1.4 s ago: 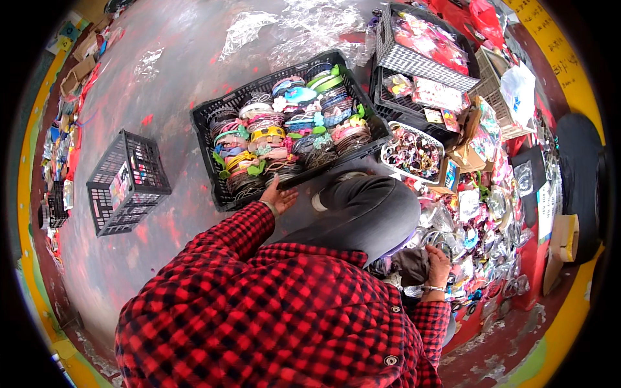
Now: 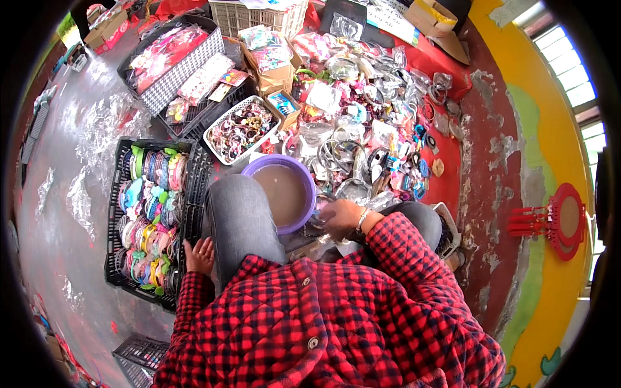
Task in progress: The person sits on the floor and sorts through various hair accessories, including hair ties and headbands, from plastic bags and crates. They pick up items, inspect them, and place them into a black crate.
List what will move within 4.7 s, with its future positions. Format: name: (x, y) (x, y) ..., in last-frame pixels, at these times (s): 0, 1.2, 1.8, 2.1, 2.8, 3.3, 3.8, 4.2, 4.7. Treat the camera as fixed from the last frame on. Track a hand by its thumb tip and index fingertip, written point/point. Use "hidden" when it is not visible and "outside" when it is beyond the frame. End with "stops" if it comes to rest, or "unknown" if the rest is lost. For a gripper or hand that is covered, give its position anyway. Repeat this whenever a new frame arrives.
bunch of blue and black headbands: hidden (340, 152) (356, 140) (327, 154) (274, 118) (284, 120) (290, 148) (310, 147) (307, 153)
grey wiping cloth: (318, 221) hidden hidden hidden (365, 161) (347, 142) (318, 122) (330, 187) (338, 162)
left hand: (184, 241)/(202, 238) (286, 170)/(287, 167) (304, 167)/(302, 165) (293, 127)/(308, 140) (278, 124)/(281, 122) (293, 138)/(297, 129) (301, 158)/(307, 148) (314, 177)/(321, 169) (302, 174)/(309, 167)
right hand: (329, 222)/(321, 217) (355, 162)/(360, 160) (375, 153)/(375, 146) (351, 132)/(348, 132) (373, 152)/(373, 140) (370, 117)/(363, 104) (303, 159)/(299, 135) (313, 155)/(326, 158) (339, 128)/(344, 141)

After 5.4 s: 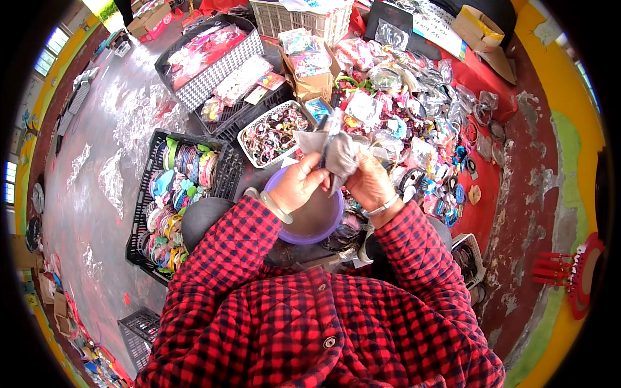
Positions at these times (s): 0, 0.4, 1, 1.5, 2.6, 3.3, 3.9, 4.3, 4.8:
bunch of blue and black headbands: (330, 141) (350, 154) (357, 166) (351, 153) (351, 164) (348, 148) (354, 150) (355, 159) (344, 144)
grey wiping cloth: (334, 153) (346, 159) (369, 155) (352, 160) (367, 157) (350, 157) (368, 147) (365, 148) (339, 158)
left hand: (326, 172)/(331, 168) (334, 186)/(332, 176) (339, 196)/(333, 191) (337, 185)/(333, 183) (340, 199)/(338, 194) (337, 183)/(329, 181) (336, 181)/(336, 175) (342, 186)/(339, 182) (334, 173)/(335, 173)
right hand: (360, 146)/(346, 146) (362, 145)/(352, 142) (383, 138)/(371, 135) (366, 143)/(355, 142) (379, 134)/(365, 132) (363, 139)/(355, 138) (385, 131)/(369, 127) (378, 132)/(365, 127) (352, 148)/(344, 146)

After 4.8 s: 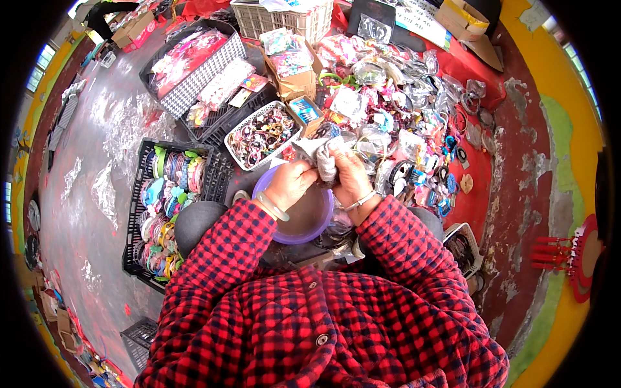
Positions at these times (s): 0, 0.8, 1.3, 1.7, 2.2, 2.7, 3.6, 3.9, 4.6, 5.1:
bunch of blue and black headbands: (327, 141) (330, 139) (328, 124) (290, 152) (287, 148) (269, 120) (314, 160) (321, 166) stops
grey wiping cloth: (323, 155) (330, 152) (327, 154) (306, 179) (304, 194) (351, 138) (329, 160) (337, 164) (328, 175) (343, 164)
left hand: (319, 171)/(321, 170) (322, 175)/(325, 182) (281, 133)/(293, 141) (282, 136)/(294, 141) (261, 126)/(274, 133) (259, 130)/(270, 132) (326, 183)/(332, 180) (324, 187)/(328, 188) (314, 190)/(314, 196) (310, 189)/(315, 192)
right hand: (336, 145)/(327, 143) (341, 140)/(332, 139) (330, 149)/(325, 141) (302, 181)/(302, 173) (301, 191)/(293, 174) (372, 124)/(355, 117) (338, 150)/(329, 152) (340, 150)/(334, 152) (328, 158)/(330, 165) (338, 143)/(336, 157)

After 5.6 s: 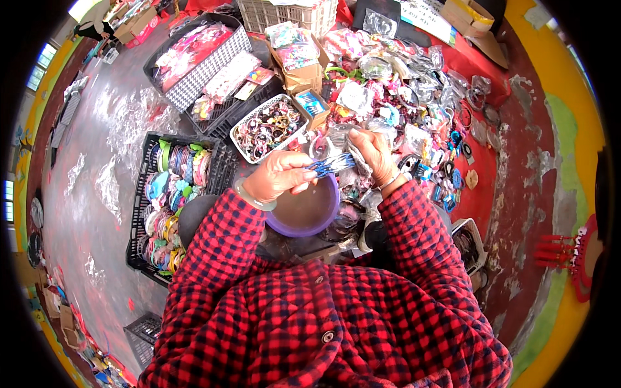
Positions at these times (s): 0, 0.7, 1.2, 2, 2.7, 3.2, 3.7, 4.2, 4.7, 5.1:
bunch of blue and black headbands: (332, 160) (297, 158) (257, 117) (268, 112) (324, 143) (330, 145) (327, 147) (339, 140) (321, 126) (328, 128)
grey wiping cloth: (358, 155) (344, 141) (308, 151) (345, 164) (348, 165) (371, 159) (374, 153) (386, 143) (354, 156) (349, 158)
left hand: (312, 172)/(314, 180) (299, 139)/(298, 139) (276, 130)/(271, 114) (287, 130)/(283, 122) (329, 171)/(325, 175) (333, 186)/(326, 184) (331, 185)/(334, 175) (289, 131)/(307, 137) (326, 158)/(327, 153) (325, 157)/(323, 157)
right hand: (351, 132)/(346, 145) (365, 120)/(345, 123) (331, 152)/(324, 156) (335, 164)/(317, 135) (319, 164)/(318, 139) (355, 123)/(347, 139) (378, 116)/(368, 130) (375, 123)/(374, 126) (328, 177)/(335, 153) (326, 154)/(316, 131)

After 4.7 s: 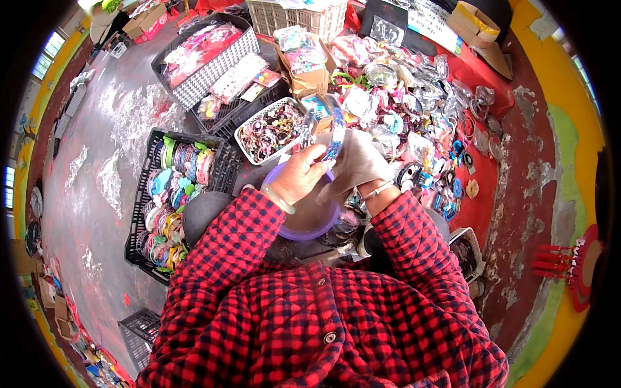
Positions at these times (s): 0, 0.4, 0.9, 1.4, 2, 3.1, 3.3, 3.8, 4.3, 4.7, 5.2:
bunch of blue and black headbands: (326, 131) (332, 133) (341, 146) (343, 154) (333, 147) (325, 136) (327, 136) (337, 143) (328, 141) (299, 145) (304, 135)
grey wiping cloth: (357, 162) (352, 163) (366, 159) (379, 154) (354, 161) (353, 160) (354, 158) (369, 154) (361, 152) (329, 171) (328, 181)
left hand: (329, 163)/(331, 157) (328, 162)/(327, 162) (336, 179)/(335, 175) (333, 188)/(335, 185) (331, 174)/(329, 172) (331, 169)/(332, 163) (329, 166)/(331, 159) (335, 175)/(334, 174) (301, 132)/(310, 140) (291, 130)/(304, 131) (275, 122)/(282, 128)
right hand: (331, 181)/(338, 158) (330, 159)/(320, 135) (336, 154)/(335, 147) (377, 124)/(366, 126) (333, 150)/(339, 146) (339, 131)/(335, 135) (346, 124)/(334, 133) (369, 119)/(352, 127) (338, 146)/(338, 138) (314, 166)/(305, 144) (309, 175)/(304, 165)

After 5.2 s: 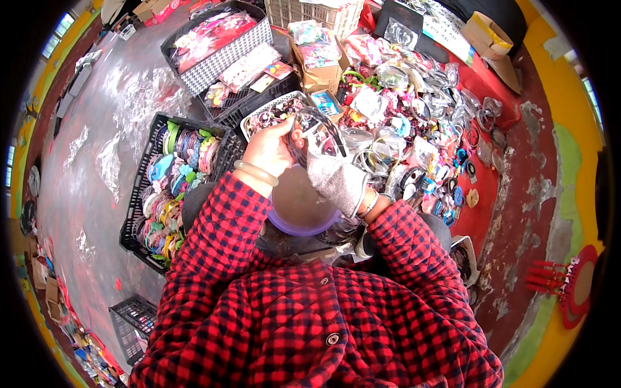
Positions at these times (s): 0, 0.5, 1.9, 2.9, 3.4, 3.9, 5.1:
bunch of blue and black headbands: (316, 131) (297, 110) (343, 161) (331, 126) (340, 137) (352, 138) (301, 146)
grey wiping cloth: (337, 179) (369, 142) (370, 156) (375, 156) (383, 157) (386, 148) (330, 176)
left hand: (288, 115)/(295, 122) (296, 119)/(303, 119) (339, 183)/(336, 180) (327, 171)/(330, 170) (319, 175)/(328, 174) (338, 171)/(334, 170) (290, 116)/(300, 125)
right hand: (318, 172)/(313, 161) (338, 148)/(339, 143) (349, 164)/(354, 157) (380, 129)/(366, 124) (380, 128)/(374, 125) (393, 125)/(376, 118) (323, 175)/(314, 175)

